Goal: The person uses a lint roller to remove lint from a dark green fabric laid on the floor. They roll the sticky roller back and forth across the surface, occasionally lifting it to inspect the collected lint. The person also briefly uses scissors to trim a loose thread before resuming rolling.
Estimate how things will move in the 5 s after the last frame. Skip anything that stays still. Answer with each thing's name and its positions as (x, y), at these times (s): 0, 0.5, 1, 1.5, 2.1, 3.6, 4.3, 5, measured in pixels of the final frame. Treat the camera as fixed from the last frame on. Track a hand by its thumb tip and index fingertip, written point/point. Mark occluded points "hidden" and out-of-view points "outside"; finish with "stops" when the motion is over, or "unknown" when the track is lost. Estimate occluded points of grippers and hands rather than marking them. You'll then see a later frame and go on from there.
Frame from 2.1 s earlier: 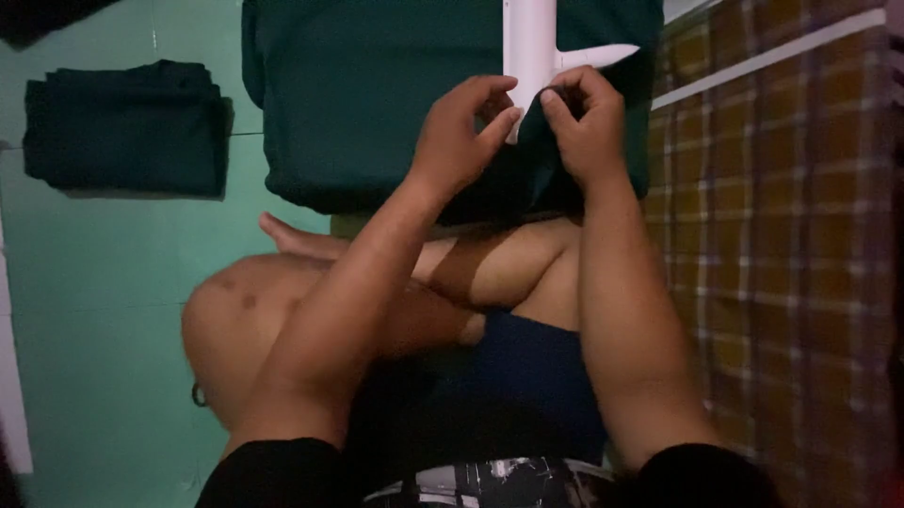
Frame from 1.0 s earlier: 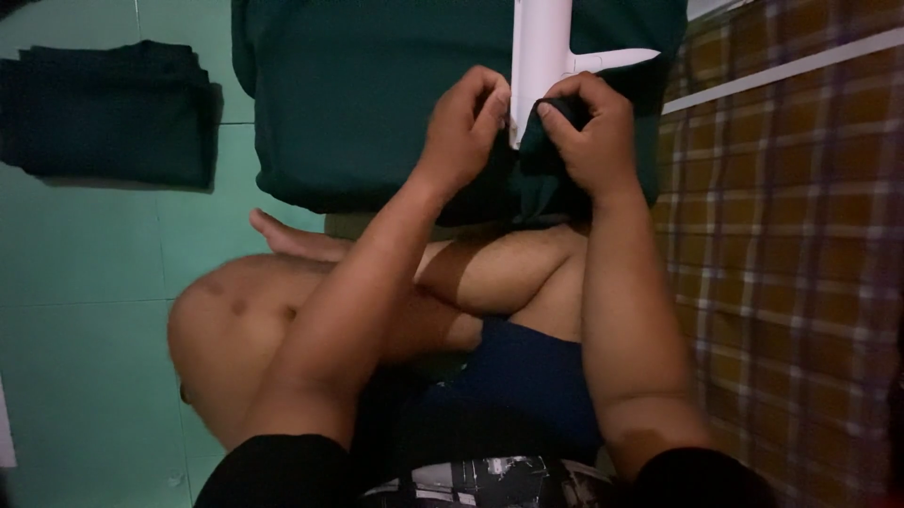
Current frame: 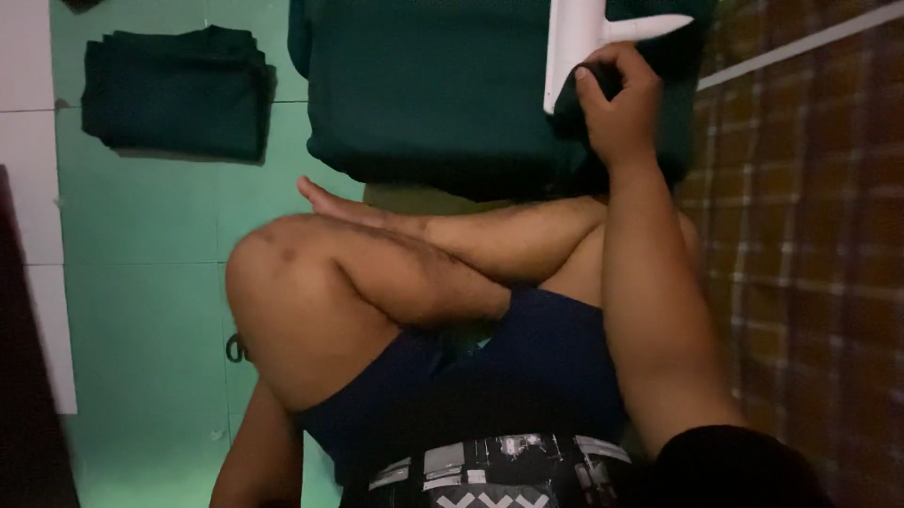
black-handled scissors: (236, 346) (228, 338) (490, 112) (551, 106) (594, 163) (595, 117) (593, 98) (559, 113)
large dark green fabric: (494, 87) (500, 80) (499, 75) (509, 54) (524, 49) stops
left hand: (238, 267)/(225, 266) (222, 327)/(223, 336) (482, 99)/(479, 98) (545, 126)/(536, 130) (590, 140)/(583, 132) (572, 68)/(572, 64) (571, 69)/(572, 65) (181, 16)/outside
right hand: (581, 73)/(589, 65) (587, 74)/(592, 71) (582, 75)/(594, 59) (612, 83)/(633, 31) (575, 198)/(557, 157) (587, 139)/(559, 143) (582, 119)/(557, 126) (536, 146)/(525, 138)

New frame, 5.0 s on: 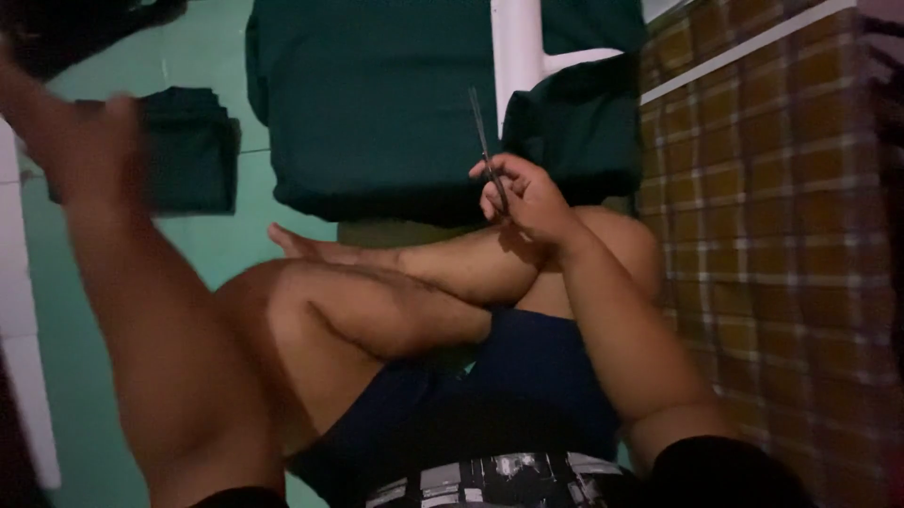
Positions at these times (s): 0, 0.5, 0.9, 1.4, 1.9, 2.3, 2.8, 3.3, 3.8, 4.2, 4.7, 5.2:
white lint roller: (521, 56) (521, 56) (521, 56) (521, 56) (521, 56) (521, 56) (521, 56) (521, 56) (521, 56) (521, 56) (562, 66) (492, 60)
black-handled scissors: (489, 161) (382, 184) (202, 233) (261, 259) stops
large dark green fabric: (449, 102) (449, 102) (455, 93) (454, 97) (454, 94) (448, 98) (468, 106) (474, 112) (472, 104) (477, 111) stops
left hand: (120, 100)/(16, 36) (408, 193)/(410, 187) (217, 271)/(218, 265) (216, 238)/(195, 235) (478, 122)/(477, 104) (489, 99)/(489, 95) (376, 170)/(353, 98) (364, 186)/(321, 120) (335, 182)/(307, 124) (431, 175)/(422, 119) (392, 149)/(372, 96) (412, 95)/(393, 48)
right hand: (482, 185)/(472, 177) (415, 243)/(400, 196) (538, 96)/(546, 73) (537, 99)/(535, 91) (535, 98)/(540, 91) (627, 101)/(623, 84) (682, 184)/(689, 178) (668, 188)/(677, 177) (684, 192)/(688, 195) (618, 78)/(584, 88) (615, 22)/(618, 28) (538, 32)/(531, 42)

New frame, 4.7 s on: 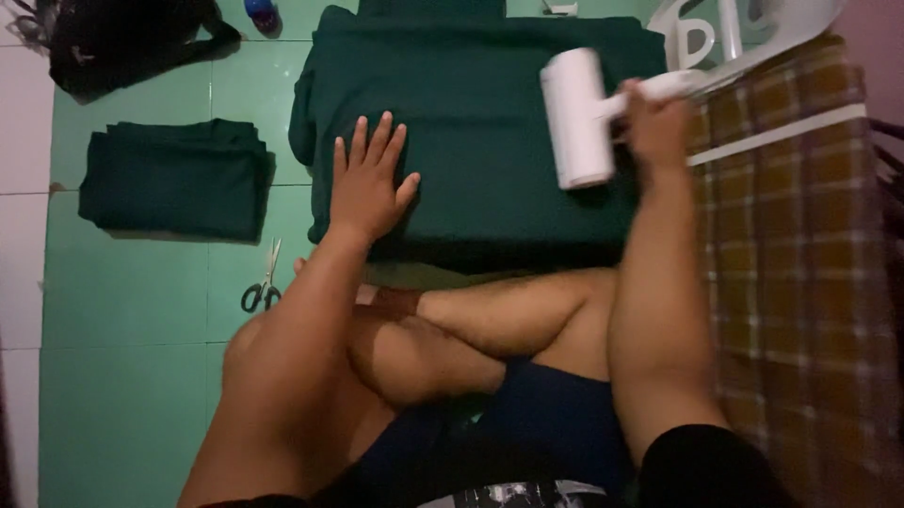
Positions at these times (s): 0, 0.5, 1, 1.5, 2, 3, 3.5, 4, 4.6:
white lint roller: (582, 117) (522, 106) (619, 112) (686, 118) (604, 116) (682, 116) (614, 121) (670, 105) (648, 158)
left hand: (415, 176)/(402, 127) (439, 129)/(426, 86) (417, 100)/(398, 59) (419, 99)/(400, 57) (412, 101)/(394, 60) (415, 98)/(400, 60) (442, 126)/(433, 76) (439, 152)/(424, 104) (439, 151)/(425, 106)
right hand: (631, 83)/(632, 89) (561, 86)/(553, 94) (677, 92)/(673, 102) (749, 107)/(756, 114) (643, 88)/(641, 98) (754, 114)/(758, 124) (647, 101)/(646, 103) (721, 94)/(738, 105) (700, 135)/(703, 139)

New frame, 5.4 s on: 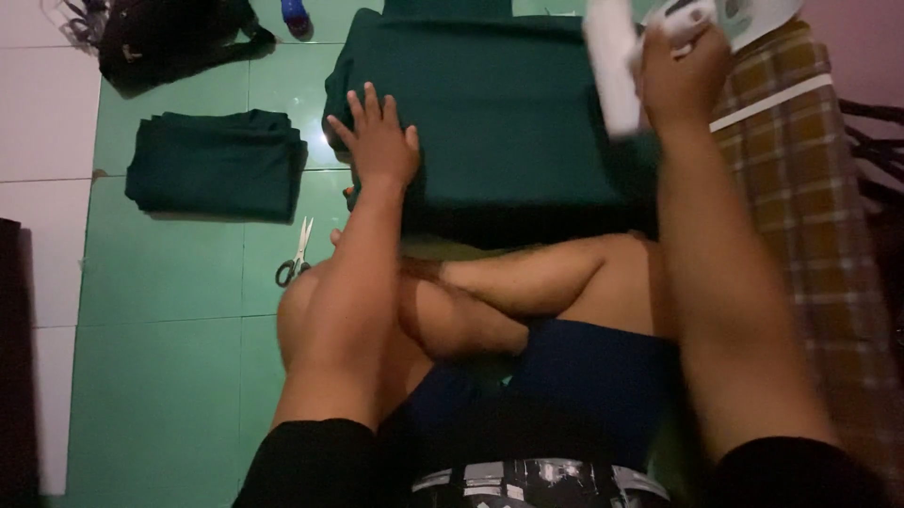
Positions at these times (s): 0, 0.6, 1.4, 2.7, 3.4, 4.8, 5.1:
white lint roller: (619, 59) (518, 41) (444, 148) (334, 73) (400, 118) (344, 144) (471, 128)
left hand: (411, 127)/(388, 95) (446, 139)/(438, 119) (408, 165)/(405, 137) (287, 39)/(291, 47) (364, 89)/(357, 104) (288, 118)/(283, 115) (421, 109)/(420, 102)
right hand: (655, 22)/(666, 29) (555, 83)/(559, 69) (561, 134)/(574, 111) (578, 117)/(574, 113) (570, 118)/(575, 109) stops

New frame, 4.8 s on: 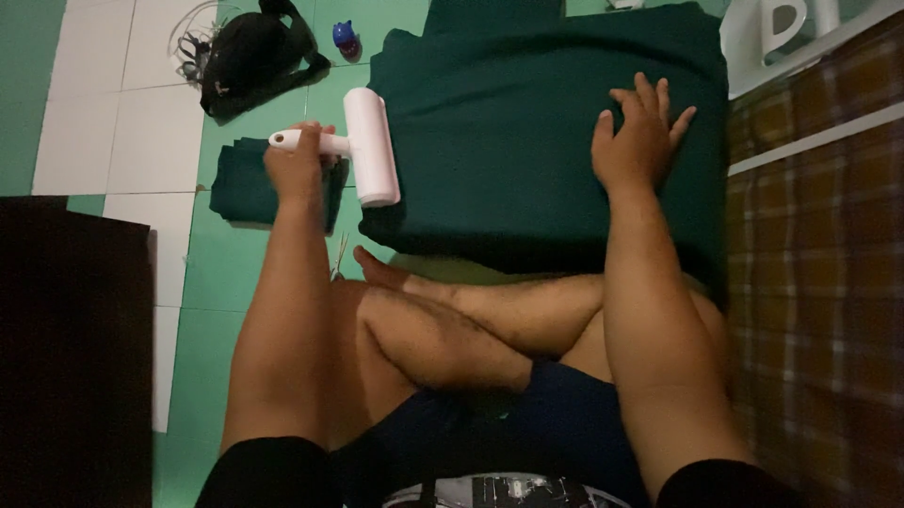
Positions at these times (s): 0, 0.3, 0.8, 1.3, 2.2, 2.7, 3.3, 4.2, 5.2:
white lint roller: (367, 147) (478, 128) (446, 159) (353, 142) (397, 82) (480, 110) (405, 170) (476, 124) (424, 120)
left hand: (314, 126)/(313, 123) (425, 113)/(426, 106) (401, 138)/(399, 136) (296, 133)/(291, 132) (344, 58)/(345, 61) (422, 99)/(442, 93) (367, 144)/(364, 140) (444, 102)/(444, 99) (381, 92)/(379, 95)
right hand: (608, 115)/(612, 95) (608, 112)/(608, 95) (604, 115)/(608, 94) (602, 109)/(609, 90) (607, 110)/(619, 92) (612, 107)/(623, 89) (607, 109)/(617, 89) (580, 131)/(615, 92) (587, 152)/(617, 111)

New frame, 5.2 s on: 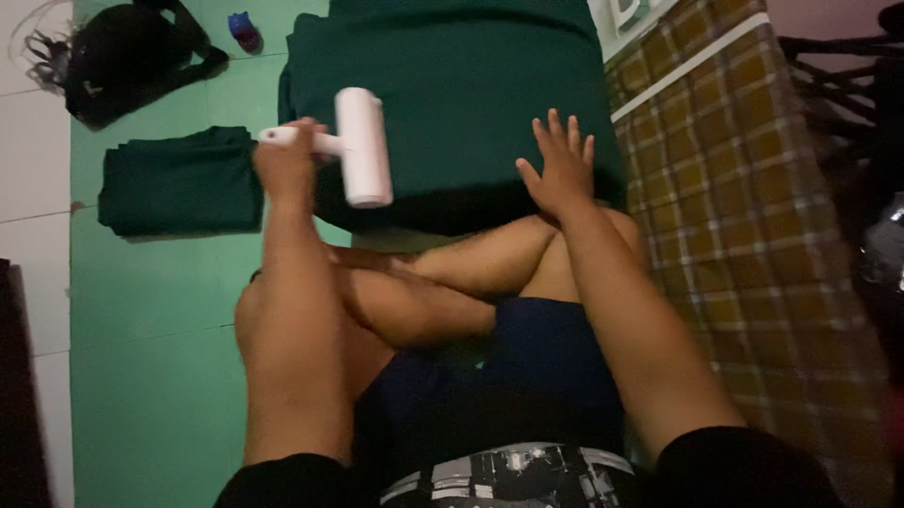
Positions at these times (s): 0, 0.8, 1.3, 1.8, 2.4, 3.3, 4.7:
white lint roller: (360, 147) (384, 150) (405, 162) (413, 161) (397, 155) (407, 148) (388, 161)
left hand: (311, 122)/(308, 125) (333, 136)/(326, 132) (355, 144)/(351, 140) (357, 149)/(354, 145) (340, 146)/(335, 145) (355, 152)/(350, 145) (337, 147)/(335, 143)

